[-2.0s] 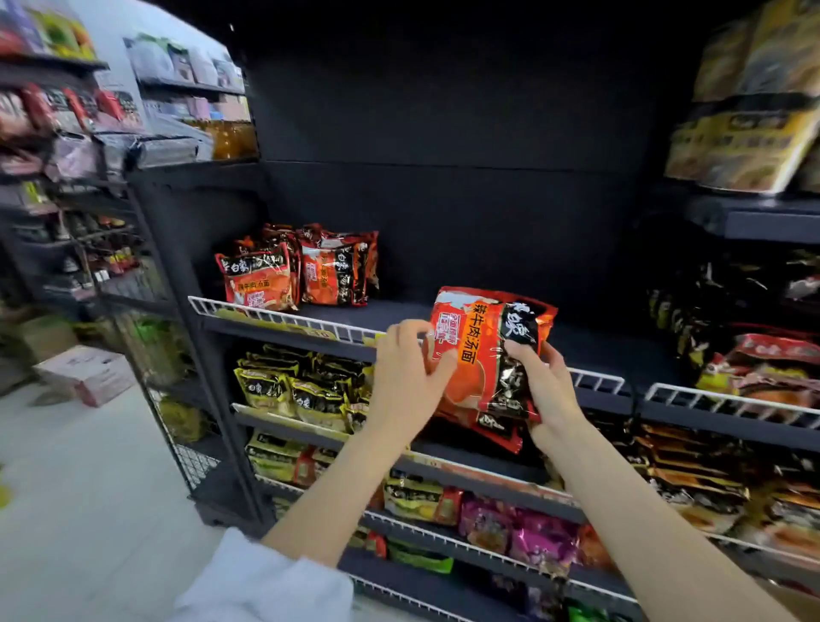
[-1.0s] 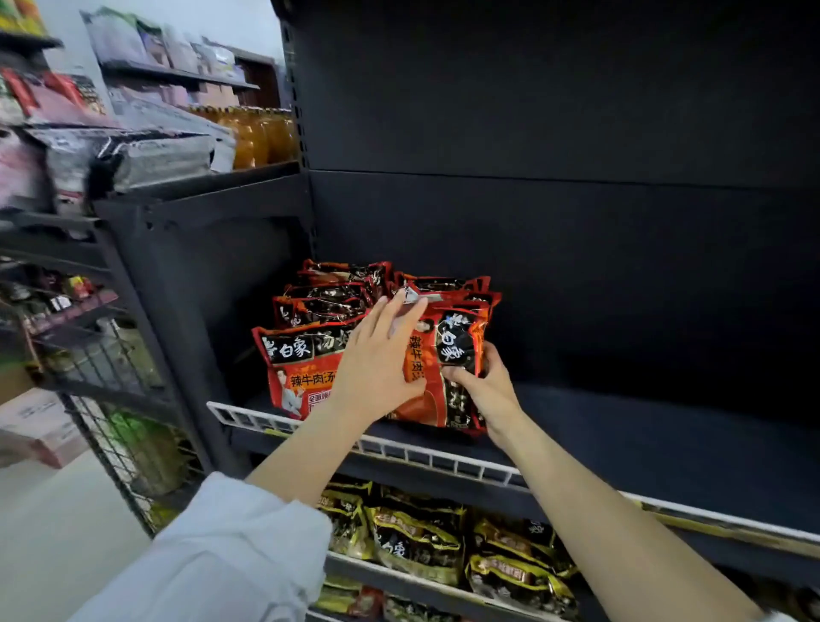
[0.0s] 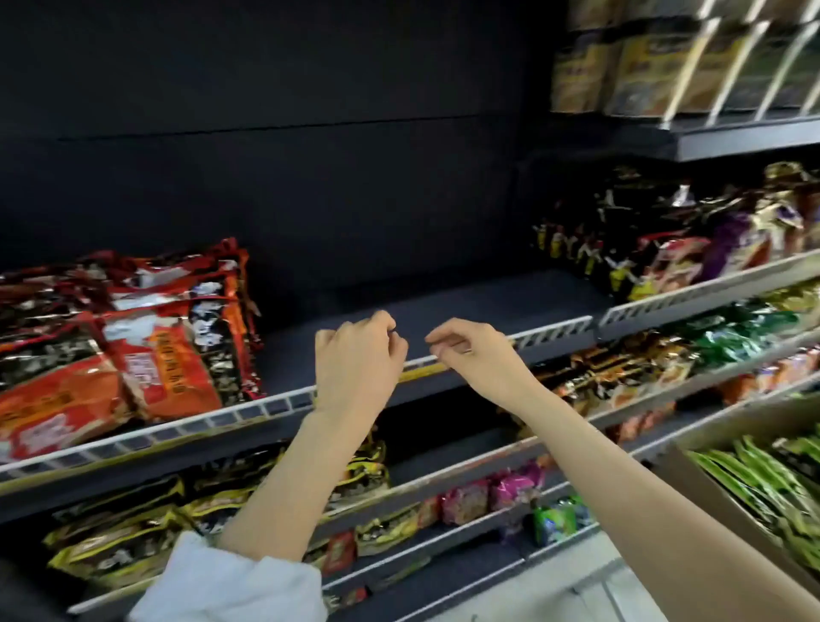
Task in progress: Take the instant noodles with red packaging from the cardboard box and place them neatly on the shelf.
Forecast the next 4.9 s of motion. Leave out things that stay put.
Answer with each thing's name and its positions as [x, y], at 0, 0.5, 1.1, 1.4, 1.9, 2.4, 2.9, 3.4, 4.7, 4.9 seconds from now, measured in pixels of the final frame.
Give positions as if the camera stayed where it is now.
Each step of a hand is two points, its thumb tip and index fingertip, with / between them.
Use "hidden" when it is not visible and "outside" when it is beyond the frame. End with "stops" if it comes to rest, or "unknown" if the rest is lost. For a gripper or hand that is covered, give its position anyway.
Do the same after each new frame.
red instant noodle packs: hidden outside outside outside outside outside outside [707, 359] [309, 267] [308, 267]
left hand: [394, 329]/[392, 319] [805, 448]/[792, 446] outside outside outside outside outside [571, 336]/[517, 356] [299, 294]/[296, 245] [299, 288]/[290, 247]
right hand: [432, 346]/[421, 341] outside outside outside outside outside outside [733, 327]/[632, 305] [306, 282]/[321, 245] [308, 287]/[325, 248]

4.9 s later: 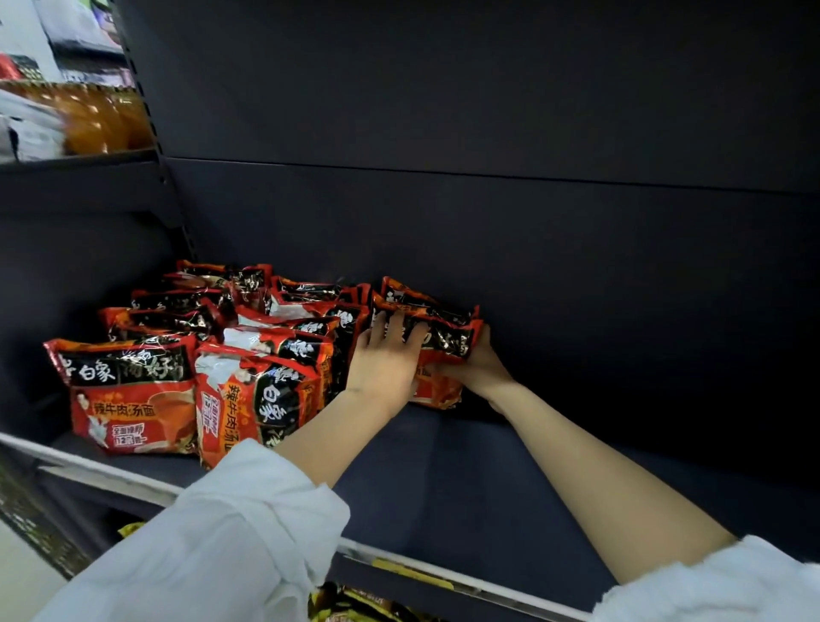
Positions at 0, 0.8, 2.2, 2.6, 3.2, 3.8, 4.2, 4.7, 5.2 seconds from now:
red instant noodle packs: [429, 349] [425, 326] stops
red instant noodle packs: hidden hidden hidden hidden hidden [628, 610] [428, 369] [418, 391] [418, 390]
left hand: [410, 369]/[419, 316] [532, 535]/[538, 498] unknown
right hand: [423, 369]/[467, 322] [623, 566]/[615, 514] unknown

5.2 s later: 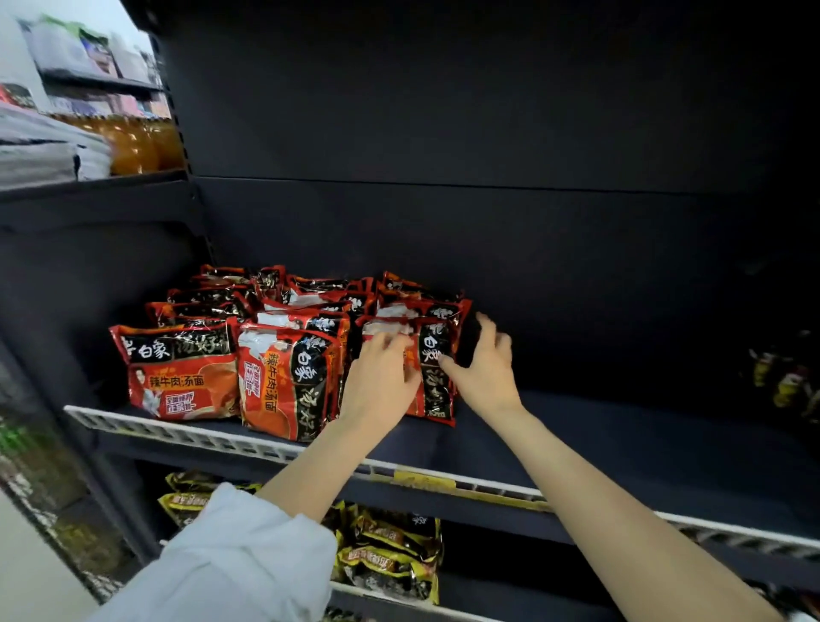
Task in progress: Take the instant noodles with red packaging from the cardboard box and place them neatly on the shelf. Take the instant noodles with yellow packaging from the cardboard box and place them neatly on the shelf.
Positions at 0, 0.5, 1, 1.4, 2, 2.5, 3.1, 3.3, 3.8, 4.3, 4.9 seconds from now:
red instant noodle packs: [416, 363] [394, 339] stops
yellow instant noodle packs: outside outside outside outside outside outside outside outside [455, 420] [409, 410] [411, 402]
left hand: [413, 361]/[412, 334] [524, 566]/[525, 567] outside outside outside outside outside outside [430, 449]/[338, 356] [375, 412]/[377, 337] [470, 413]/[467, 389]
right hand: [439, 356]/[478, 309] [581, 586]/[558, 569] outside outside outside outside outside outside [456, 437]/[488, 336] [387, 409]/[389, 335] [511, 414]/[504, 382]

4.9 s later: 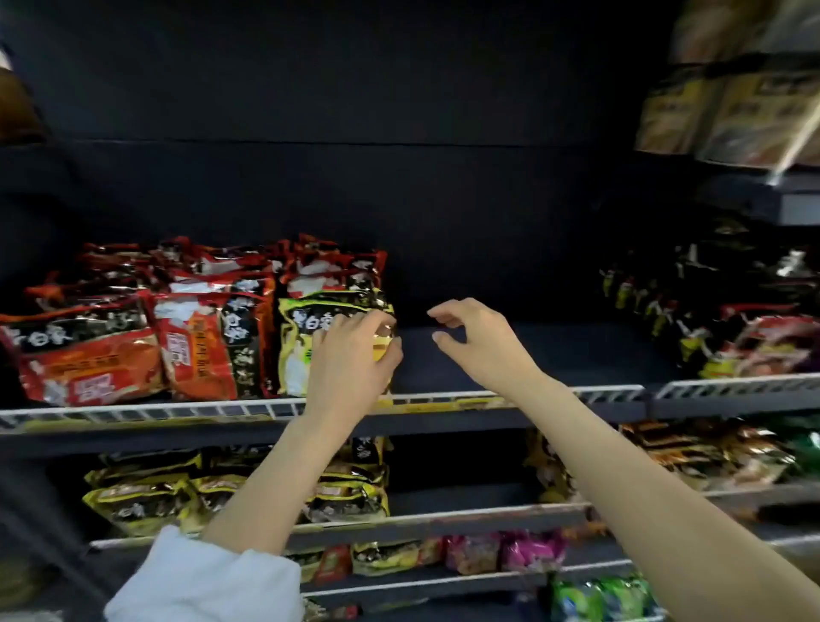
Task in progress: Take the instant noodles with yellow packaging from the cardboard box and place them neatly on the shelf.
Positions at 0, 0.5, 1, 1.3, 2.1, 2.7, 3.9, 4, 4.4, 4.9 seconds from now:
yellow instant noodle packs: outside outside outside outside outside [548, 357] [415, 287] [415, 284] [424, 277] [424, 277]
left hand: [399, 334]/[394, 317] [742, 537]/[731, 536] outside/[772, 587] outside/[753, 601] outside/[806, 468] [575, 346]/[533, 309] [386, 272]/[376, 238] [388, 267]/[381, 235] [425, 279]/[426, 272] [593, 439]/[598, 436]
right hand: [432, 331]/[423, 308] [786, 527]/[769, 519] outside outside outside [580, 360]/[571, 294] [413, 273]/[408, 237] [411, 272]/[409, 232] [461, 284]/[456, 262] [653, 435]/[643, 422]

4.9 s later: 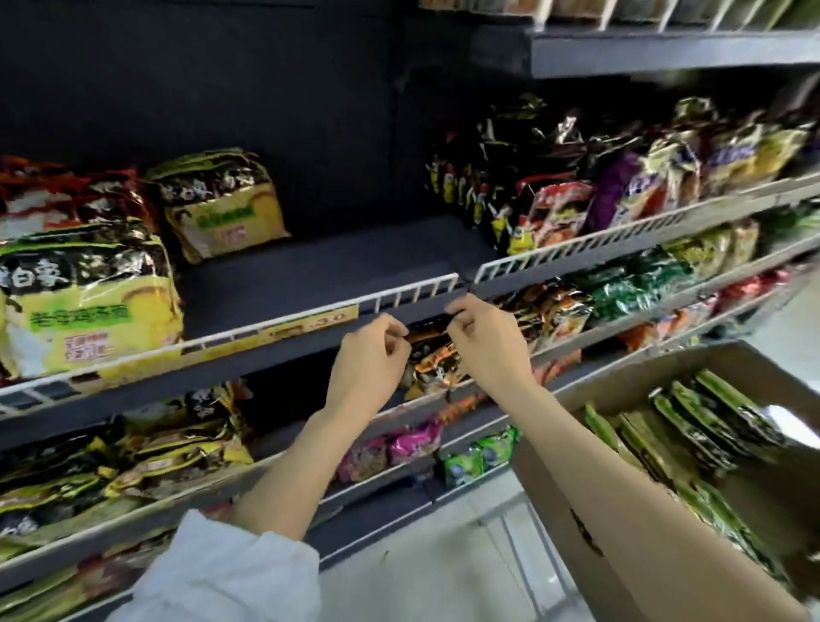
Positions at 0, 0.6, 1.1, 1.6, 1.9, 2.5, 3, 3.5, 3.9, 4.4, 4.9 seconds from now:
yellow instant noodle packs: [688, 423] [688, 423] [616, 448] [654, 429] [696, 396] [603, 264] [261, 229] [231, 203] [232, 225] [225, 235] [227, 229]
left hand: [402, 336]/[408, 331] [608, 410]/[581, 398] [575, 467]/[557, 477] [624, 426]/[583, 429] [658, 363]/[624, 381] [572, 225]/[522, 249] [240, 190]/[217, 220] [222, 184]/[219, 195] [217, 221]/[181, 154] [214, 225]/[185, 155] [190, 187]/[178, 149]
right hand: [454, 318]/[448, 307] [608, 420]/[603, 391] [609, 447]/[585, 424] [652, 432]/[631, 416] [663, 377]/[641, 366] [577, 258]/[553, 243] [290, 216]/[263, 191] [243, 242]/[209, 158] [226, 220]/[197, 182] [216, 207]/[210, 160] [217, 200]/[208, 147]

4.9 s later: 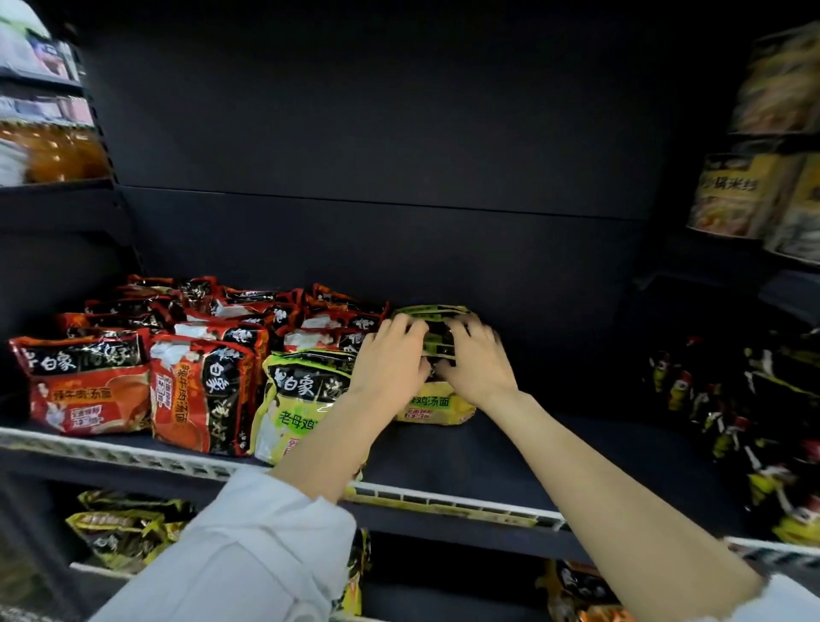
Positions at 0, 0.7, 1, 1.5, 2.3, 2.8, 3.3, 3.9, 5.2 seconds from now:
yellow instant noodle packs: [433, 378] [422, 365] stops
yellow instant noodle packs: hidden hidden hidden outside outside outside outside [504, 453] [453, 440]
left hand: [423, 349]/[425, 317] outside outside outside outside outside outside/[625, 504] [493, 410]/[411, 290] [449, 427]/[440, 354]
right hand: [437, 359]/[447, 314] outside outside outside outside outside outside/[753, 593] [485, 427]/[478, 349] [463, 423]/[465, 353]

